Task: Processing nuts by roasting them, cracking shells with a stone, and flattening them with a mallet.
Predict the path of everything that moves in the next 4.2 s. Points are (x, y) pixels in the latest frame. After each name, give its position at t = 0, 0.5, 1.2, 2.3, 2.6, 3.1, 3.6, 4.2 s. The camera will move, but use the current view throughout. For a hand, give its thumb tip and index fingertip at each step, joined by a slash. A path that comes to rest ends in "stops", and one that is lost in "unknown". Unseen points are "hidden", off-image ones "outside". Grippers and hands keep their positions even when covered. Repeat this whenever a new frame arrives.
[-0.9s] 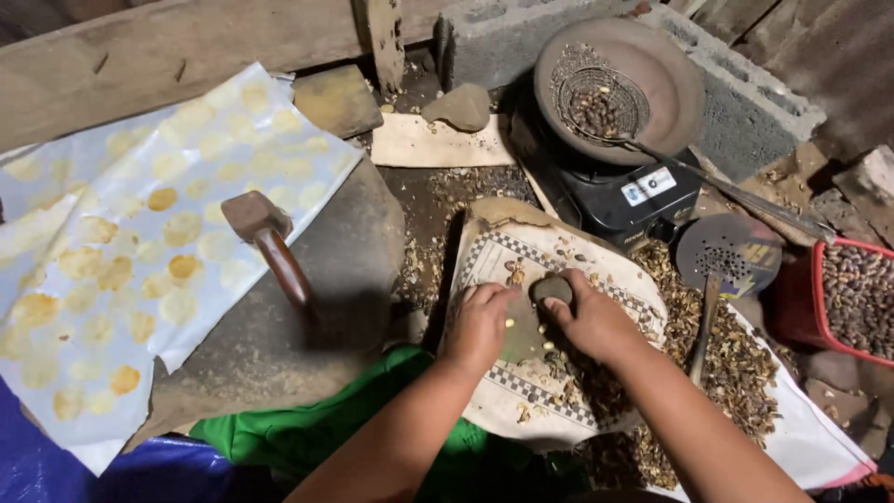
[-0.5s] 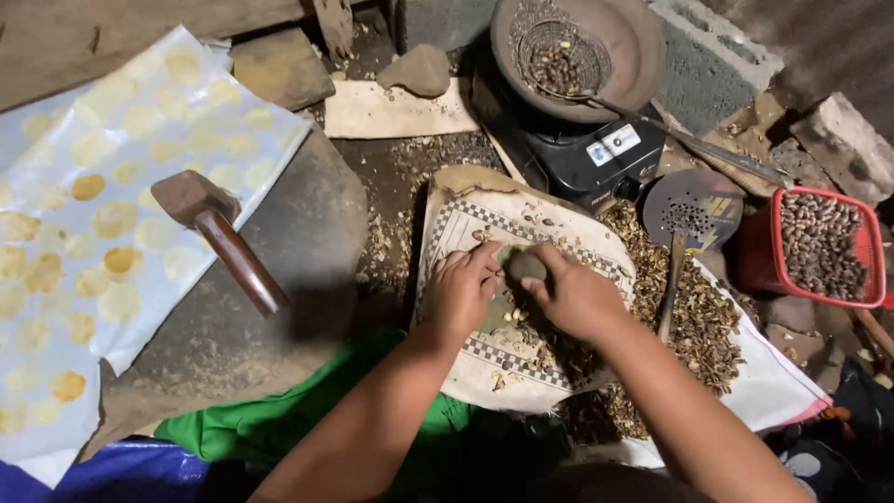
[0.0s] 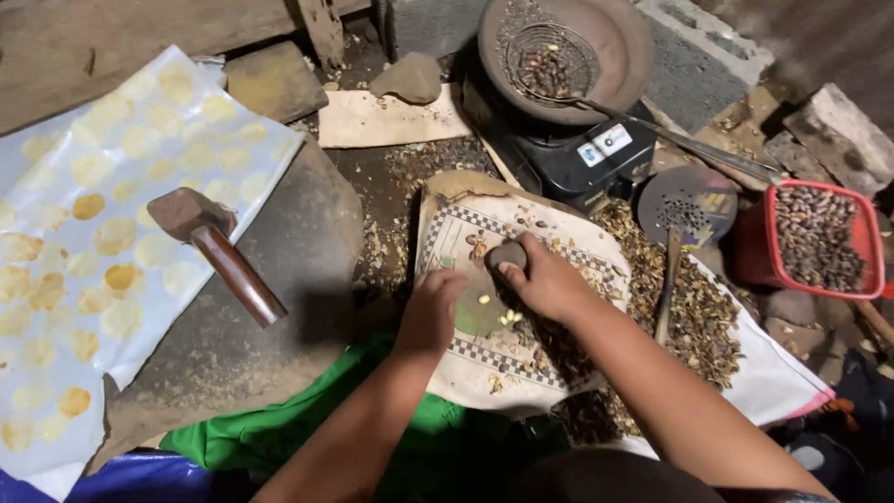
round dark stone: (507, 257) (503, 257) (515, 283) (559, 272) (563, 282) stops
small bunch of pale nut kernels: (506, 316) (506, 316) (506, 316) (506, 316) (506, 316) (506, 316) (506, 316) (480, 298)
left hand: (455, 295)/(466, 279) (473, 279)/(478, 254) (483, 281)/(485, 274) (479, 300)/(482, 281) (502, 306)/(499, 295) (492, 336)/(489, 327) (474, 312)/(478, 299) (481, 302)/(484, 299)
right hand: (502, 270)/(517, 245) (503, 262)/(521, 230) (515, 305)/(517, 272) (552, 294)/(561, 257) (525, 319)/(520, 308) (524, 324)/(529, 316) (526, 321)/(525, 309) (503, 333)/(506, 325)

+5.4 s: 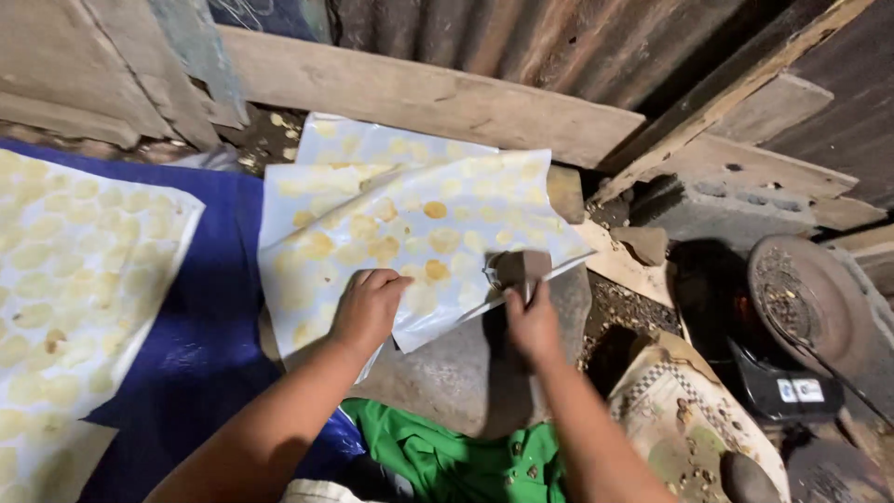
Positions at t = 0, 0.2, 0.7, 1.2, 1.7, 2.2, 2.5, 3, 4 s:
mallet with brown handle: (521, 284) (532, 284) (557, 305) (489, 301) (521, 300) (476, 303) (466, 307) (483, 313) (464, 323)
small bunch of pale nut kernels: (449, 312) (395, 282) (394, 288) (394, 294) (387, 296) (380, 298) (384, 298) hidden hidden
left hand: (399, 292)/(407, 278) (400, 289)/(398, 281) (446, 319)/(444, 310) (394, 304)/(391, 288) (448, 315)/(441, 301) (376, 300)/(381, 292) (377, 306)/(381, 294) (401, 328)/(399, 320) (405, 330)/(405, 315)
right hand: (511, 288)/(531, 279) (516, 299)/(538, 291) (527, 325)/(540, 335) (475, 323)/(501, 318) (499, 323)/(522, 324) (465, 324)/(490, 314) (459, 326)/(482, 326) (464, 333)/(488, 327) (448, 342)/(473, 342)

